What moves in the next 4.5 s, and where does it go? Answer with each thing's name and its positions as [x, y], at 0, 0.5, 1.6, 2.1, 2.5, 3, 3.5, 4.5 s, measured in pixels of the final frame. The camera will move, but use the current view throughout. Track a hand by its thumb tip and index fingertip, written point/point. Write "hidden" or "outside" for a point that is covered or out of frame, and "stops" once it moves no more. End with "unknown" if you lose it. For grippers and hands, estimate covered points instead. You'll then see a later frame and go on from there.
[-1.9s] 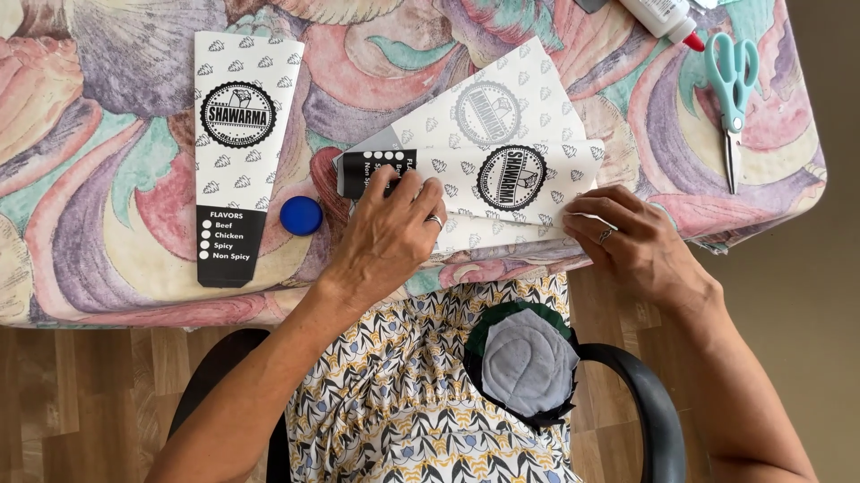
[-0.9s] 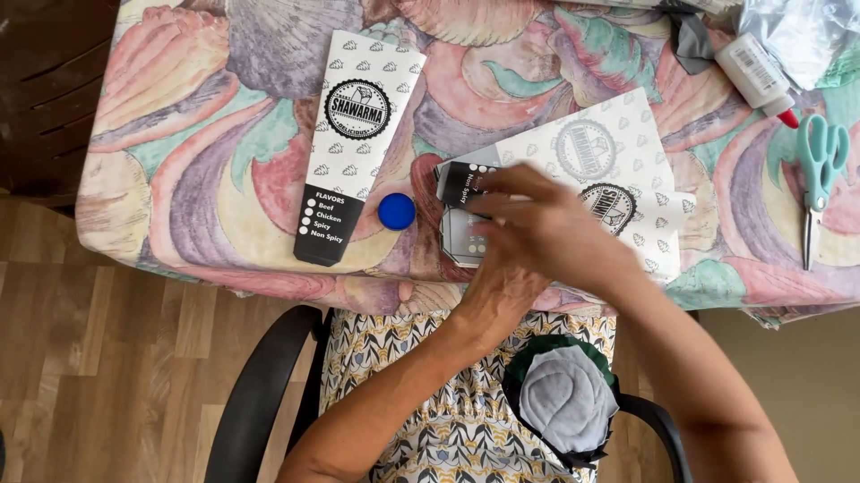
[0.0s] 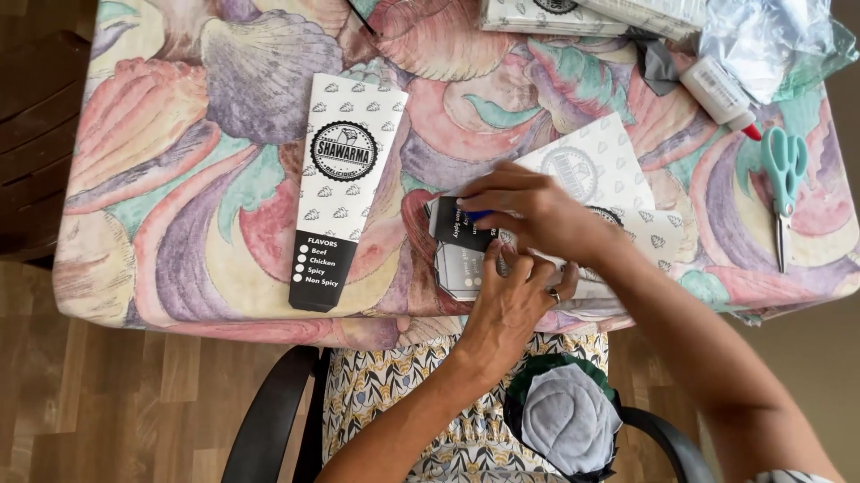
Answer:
blue bottle cap: [481, 213] [522, 218] [609, 215] [692, 223] stops
folded black-and-white shawarma wrapper: [571, 235] [550, 238] [555, 237] [561, 242] [498, 167] [345, 188] [348, 185] [353, 184]
unfolded grey-and-white shawarma wrapper sheet: [578, 172] [578, 172] [578, 172] [578, 172] [578, 172] [578, 172] [578, 172] [552, 215]
left hand: [530, 299]/[566, 280] [524, 301]/[569, 268] [543, 312]/[566, 273] [541, 286]/[545, 274] [479, 149]/[460, 150] [367, 215]/[309, 184] [362, 220]/[321, 192] [510, 287]/[509, 282]
right hand: [473, 224]/[462, 208] [511, 227]/[502, 215] [600, 228]/[596, 204] [679, 230]/[692, 208] [679, 240]/[710, 206] [594, 316]/[596, 306] [595, 304]/[599, 301] [604, 300]/[600, 297]

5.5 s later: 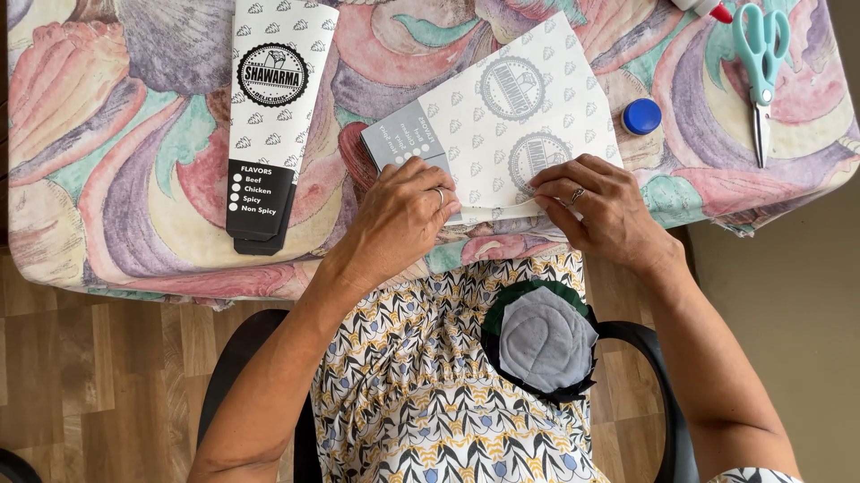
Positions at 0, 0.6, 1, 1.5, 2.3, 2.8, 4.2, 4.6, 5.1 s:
unfolded grey-and-white shawarma wrapper sheet: [493, 134] [500, 135] [497, 134] [491, 130] [483, 118] [495, 123] [520, 123] [517, 122] [524, 120]
left hand: [454, 202]/[449, 206] [445, 216]/[446, 210] [437, 222]/[435, 216] [406, 226]/[402, 224] [404, 208]/[393, 216] [428, 232]/[437, 229] [508, 271]/[510, 204] [500, 269]/[517, 198] [498, 270]/[519, 197]
right hand: [536, 198]/[537, 197] [516, 203]/[518, 200] [466, 218]/[464, 218] [461, 217]/[464, 221] [460, 201]/[464, 203] [462, 201]/[468, 200] [547, 199]/[551, 193] [557, 196]/[564, 195] [575, 194]/[581, 188]

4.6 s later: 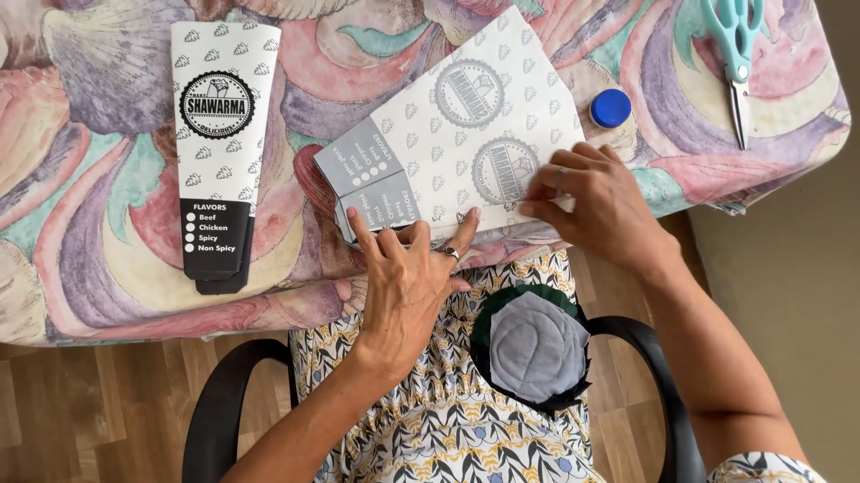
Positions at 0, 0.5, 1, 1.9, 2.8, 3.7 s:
blue bottle cap: [610, 109] [610, 109] [610, 109] [553, 206] [498, 216] [448, 240]
unfolded grey-and-white shawarma wrapper sheet: [456, 142] [458, 142] [460, 144] [459, 141] [459, 142] [444, 159]
left hand: [471, 285]/[479, 211] [470, 284]/[482, 209] [469, 291]/[483, 207] [466, 286]/[481, 206] [464, 278]/[472, 215] [414, 248]/[397, 239]
right hand: [523, 203]/[530, 202] [542, 200]/[546, 193] [605, 180]/[603, 168] [534, 233]/[540, 206] [475, 239]/[478, 222] [445, 270]/[441, 208]

